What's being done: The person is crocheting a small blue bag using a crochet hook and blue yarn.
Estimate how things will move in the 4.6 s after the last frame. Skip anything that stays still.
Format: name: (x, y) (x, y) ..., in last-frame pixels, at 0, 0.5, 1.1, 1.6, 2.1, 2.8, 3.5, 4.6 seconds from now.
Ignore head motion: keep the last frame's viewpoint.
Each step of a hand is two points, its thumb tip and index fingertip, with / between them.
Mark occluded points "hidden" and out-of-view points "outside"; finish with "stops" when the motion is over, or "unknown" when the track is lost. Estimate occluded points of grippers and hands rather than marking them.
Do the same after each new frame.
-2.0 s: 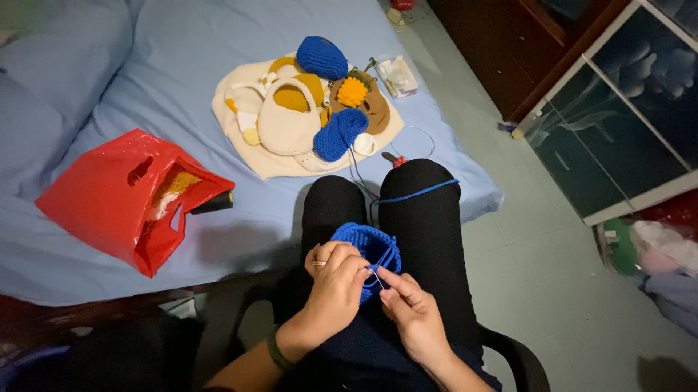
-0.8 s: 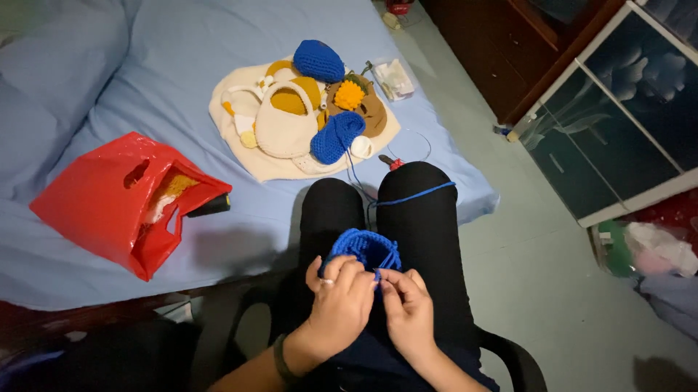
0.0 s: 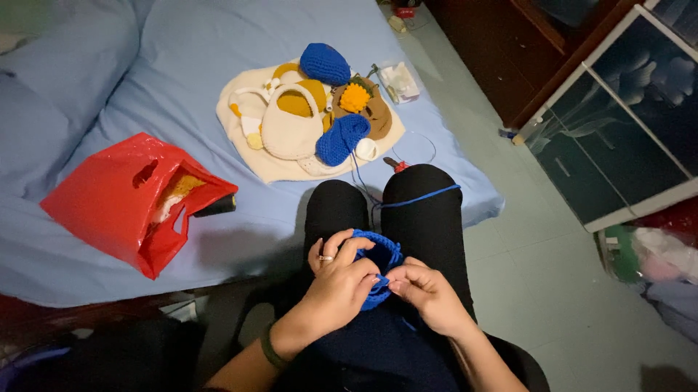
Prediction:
left hand: (372, 276)/(371, 283) (368, 280)/(366, 285) (371, 279)/(369, 284) (371, 274)/(372, 283) (376, 275)/(376, 281) (372, 265)/(372, 275) (362, 256)/(368, 268) (361, 256)/(362, 265)
right hand: (392, 283)/(383, 286) (394, 283)/(383, 286) (390, 280)/(382, 277) (391, 275)/(385, 279) (385, 281)/(390, 257) (369, 244)/(375, 252) (453, 359)/(427, 354) (413, 300)/(415, 306)

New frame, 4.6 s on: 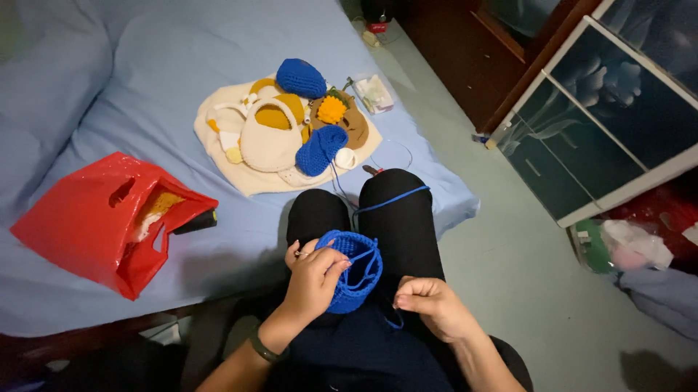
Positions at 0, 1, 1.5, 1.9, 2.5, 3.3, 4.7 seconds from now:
left hand: (343, 260)/(344, 270) (344, 266)/(347, 274) (345, 267)/(346, 275) (351, 275)/(354, 285) (348, 276)/(355, 285) (337, 262)/(339, 270) (352, 269)/(349, 276)
right hand: (395, 301)/(398, 306) (442, 252)/(438, 258) (444, 250)/(443, 257) (419, 213)/(419, 207) (432, 244)/(425, 239) (409, 298)/(432, 303) (392, 263)/(392, 273)

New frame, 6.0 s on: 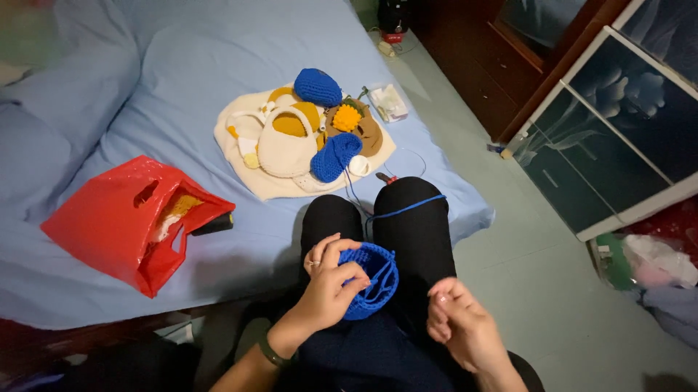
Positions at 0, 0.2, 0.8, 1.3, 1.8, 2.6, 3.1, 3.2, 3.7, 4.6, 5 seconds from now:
thin metal crochet hook: hidden hidden (378, 289) (378, 290) (382, 290) (389, 290) (403, 285) stops
left hand: (366, 279)/(365, 289) (367, 276)/(365, 284) (362, 278)/(359, 285) (361, 276)/(360, 285) (367, 283)/(363, 293) (364, 276)/(383, 263) (376, 283)/(375, 292) (370, 283)/(376, 291) (363, 282)/(374, 285) (379, 294)/(385, 294) (380, 293)/(379, 298)
right hand: (437, 297)/(430, 298) (399, 316)/(394, 316) (382, 292)/(372, 280) (380, 296)/(370, 282) (389, 294)/(379, 279) (402, 294)/(394, 288) (419, 297)/(406, 295) (417, 296)/(400, 293) (384, 290)/(383, 293) (388, 298)/(389, 294) (391, 301)/(391, 296)

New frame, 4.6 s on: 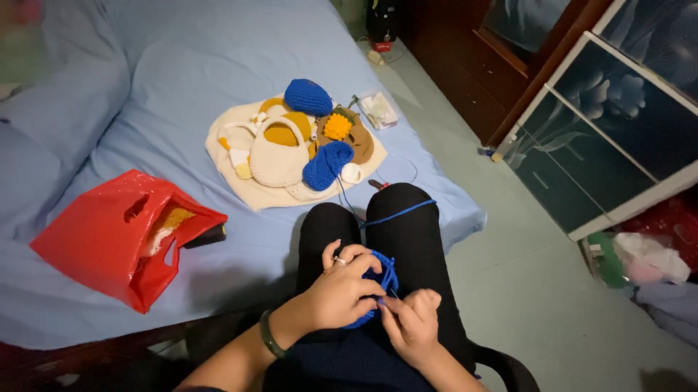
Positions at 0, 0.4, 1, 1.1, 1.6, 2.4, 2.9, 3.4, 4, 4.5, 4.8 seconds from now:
thin metal crochet hook: (394, 294) (398, 294) hidden hidden hidden (379, 286) (379, 285) (379, 284) (380, 284) hidden hidden
left hand: (374, 301)/(380, 300) (375, 299)/(374, 305) (372, 289)/(372, 298) (368, 284)/(370, 293) (364, 279)/(365, 288) (367, 276)/(367, 281) stops
right hand: (382, 305)/(383, 300) (386, 307)/(386, 302) (390, 300)/(385, 287) (404, 296)/(395, 274) (389, 305)/(382, 302) (381, 294)/(376, 272) (384, 292)/(374, 280) (384, 291)/(375, 271) (387, 289)/(374, 275) (388, 286)/(375, 274) (390, 286)/(378, 280)

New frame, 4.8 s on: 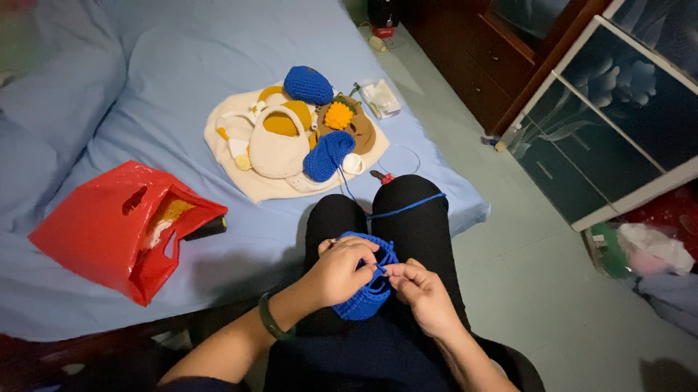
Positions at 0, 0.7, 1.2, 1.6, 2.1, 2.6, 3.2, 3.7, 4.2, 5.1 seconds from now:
right hand: (392, 278)/(380, 272) (390, 279)/(385, 281) (393, 279)/(383, 279) (392, 281)/(383, 277) (391, 276)/(383, 276) (391, 277)/(385, 276) (380, 283)/(386, 263) (409, 239)/(409, 246) (436, 204)/(437, 210) (381, 276)/(385, 284)

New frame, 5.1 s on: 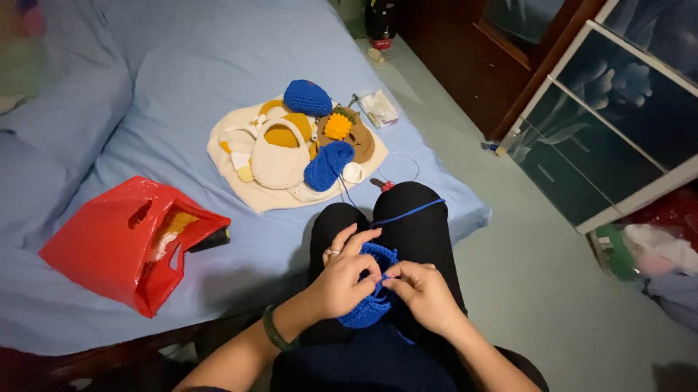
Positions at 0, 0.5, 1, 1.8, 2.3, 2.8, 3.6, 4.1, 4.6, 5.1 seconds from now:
right hand: (382, 282)/(386, 289) (395, 287)/(398, 276) (423, 304)/(419, 309) (412, 282)/(400, 280) (392, 286)/(392, 277) (396, 282)/(397, 291) (394, 293)/(397, 285) (407, 299)/(404, 285) (394, 300)/(386, 282) (399, 301)/(390, 286)

